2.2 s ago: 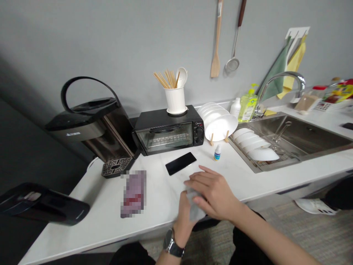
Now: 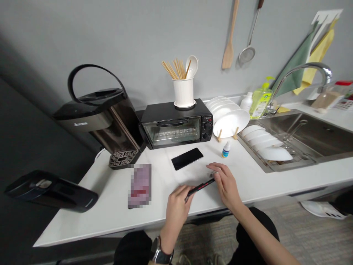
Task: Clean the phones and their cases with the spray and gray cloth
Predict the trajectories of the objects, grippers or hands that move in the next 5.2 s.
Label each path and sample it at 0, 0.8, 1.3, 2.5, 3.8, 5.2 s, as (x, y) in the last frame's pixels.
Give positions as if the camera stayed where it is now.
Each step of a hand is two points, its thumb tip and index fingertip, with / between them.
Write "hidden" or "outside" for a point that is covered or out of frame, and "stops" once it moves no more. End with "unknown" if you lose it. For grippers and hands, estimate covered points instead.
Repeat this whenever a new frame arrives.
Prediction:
phone in dark gray case: (201, 187) (209, 181) (210, 181) (209, 177) (202, 183) (207, 179)
gray cloth: (213, 175) (207, 182) (206, 182) (203, 180) (212, 173) (202, 182)
left hand: (194, 190)/(197, 188) (186, 195)/(192, 200) (188, 193)/(194, 194) (186, 195)/(190, 197) (194, 188)/(196, 190) (182, 193)/(187, 197)
right hand: (216, 174)/(207, 170) (168, 210)/(175, 190) (172, 204)/(178, 186) (174, 195)/(179, 193) (211, 163)/(209, 168) (176, 189)/(179, 190)

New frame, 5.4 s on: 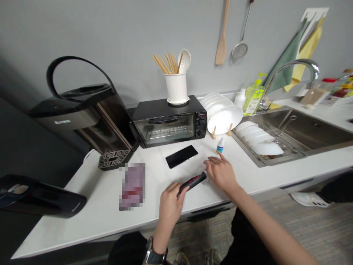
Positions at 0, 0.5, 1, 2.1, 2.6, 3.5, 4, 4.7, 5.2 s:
phone in dark gray case: (195, 181) (194, 183) (192, 185) (197, 184) (192, 185) (205, 178) (207, 178) (193, 185) (197, 179)
gray cloth: (205, 170) (201, 178) (198, 182) (206, 176) hidden hidden hidden (202, 184) (218, 174)
left hand: (187, 187)/(188, 190) (187, 187)/(188, 190) (186, 189)/(190, 192) (190, 188)/(191, 195) (188, 190)/(191, 194) (182, 192)/(187, 195) (184, 191)/(189, 195) (186, 188)/(188, 194) (195, 181)/(198, 177)
right hand: (203, 165)/(201, 170) (198, 169)/(196, 172) (198, 171)/(198, 177) (204, 167)/(200, 168) (195, 176)/(192, 175) (172, 193)/(175, 190) (175, 193)/(177, 186) (198, 170)/(202, 182) (227, 160)/(204, 165)

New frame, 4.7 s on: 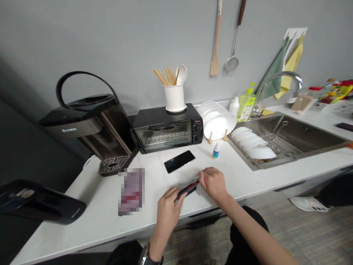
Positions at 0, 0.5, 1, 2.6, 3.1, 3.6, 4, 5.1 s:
phone in dark gray case: (190, 188) (194, 183) (192, 186) hidden (179, 197) hidden hidden hidden
gray cloth: (199, 187) (212, 177) (195, 182) (186, 186) (189, 195) (174, 199) (184, 191) (181, 208)
left hand: (183, 192)/(185, 198) (191, 184)/(194, 180) (192, 189)/(197, 195) (189, 193)/(191, 197) (184, 195)/(186, 202) (186, 194)/(189, 191) (186, 194)/(192, 190) (186, 196)/(193, 194)
right hand: (194, 173)/(198, 185) (220, 163)/(200, 169) (187, 173)/(188, 181) (185, 173)/(188, 182) (184, 176)/(186, 183) (178, 181)/(181, 185) (183, 172)/(183, 178) (182, 183)/(187, 191)

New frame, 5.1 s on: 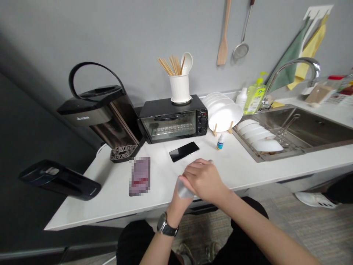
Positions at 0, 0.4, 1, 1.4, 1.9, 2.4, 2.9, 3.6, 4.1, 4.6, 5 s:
gray cloth: (184, 190) (217, 168) (199, 171) (184, 182) (185, 179) (199, 168) (192, 181) (186, 181) (192, 177) (198, 168) (191, 183)
left hand: (188, 182)/(195, 180) (199, 184)/(192, 164) (187, 188)/(180, 164) (182, 188)/(180, 165) (181, 186)/(181, 166) (187, 188)/(181, 166) (184, 188)/(179, 165) (182, 187)/(180, 165) (178, 185)/(181, 166) (185, 187)/(181, 165) (182, 188)/(180, 165)
right hand: (185, 168)/(190, 176) (219, 154)/(215, 160) (204, 174)/(200, 164) (186, 198)/(179, 181) (178, 190)/(179, 171) (200, 178)/(201, 164) (195, 193)/(191, 176) (191, 194)/(187, 178) (176, 188)/(178, 173) (196, 177)/(197, 164) (193, 193)/(188, 177)

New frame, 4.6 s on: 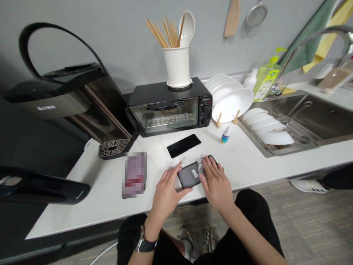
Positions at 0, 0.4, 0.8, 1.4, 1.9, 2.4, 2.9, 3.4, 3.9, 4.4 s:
gray cloth: (201, 166) (194, 183) (194, 172) (208, 168) (204, 167) (206, 176) (185, 175) (214, 172) (185, 180) (196, 167)
left hand: (186, 186)/(182, 163) (183, 187)/(181, 163) (179, 185)/(182, 164) (187, 187)/(183, 167) (183, 186)/(178, 161) (187, 188)/(180, 162) (183, 186)/(182, 162) (188, 188)/(182, 162) (178, 185)/(179, 162) (186, 186)/(181, 162)
right hand: (199, 177)/(199, 162) (196, 195)/(190, 176) (185, 183)/(185, 165) (208, 173)/(203, 155) (190, 187)/(190, 168) (204, 190)/(198, 175) (193, 177)/(186, 166) (222, 175)/(212, 161) (187, 193)/(178, 177) (200, 168)/(195, 157)

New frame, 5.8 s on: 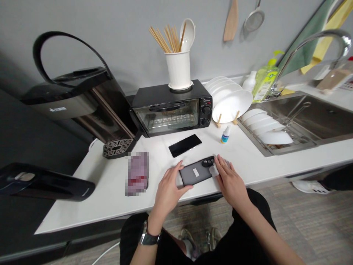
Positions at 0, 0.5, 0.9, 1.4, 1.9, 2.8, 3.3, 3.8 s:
gray cloth: (215, 170) (198, 174) (194, 180) (206, 167) (188, 175) (191, 168) (220, 158) (220, 172)
left hand: (189, 186)/(182, 161) (187, 185)/(182, 161) (188, 187)/(183, 162) (186, 185)/(184, 163) (186, 185)/(183, 162) (189, 184)/(184, 161) (187, 184)/(183, 161) (186, 154)/(181, 142)
right hand: (218, 174)/(212, 158) (198, 176)/(192, 165) (203, 179)/(192, 170) (214, 174)/(213, 156) (186, 193)/(186, 172) (195, 185)/(192, 170) (213, 174)/(215, 157) (230, 176)/(220, 170)

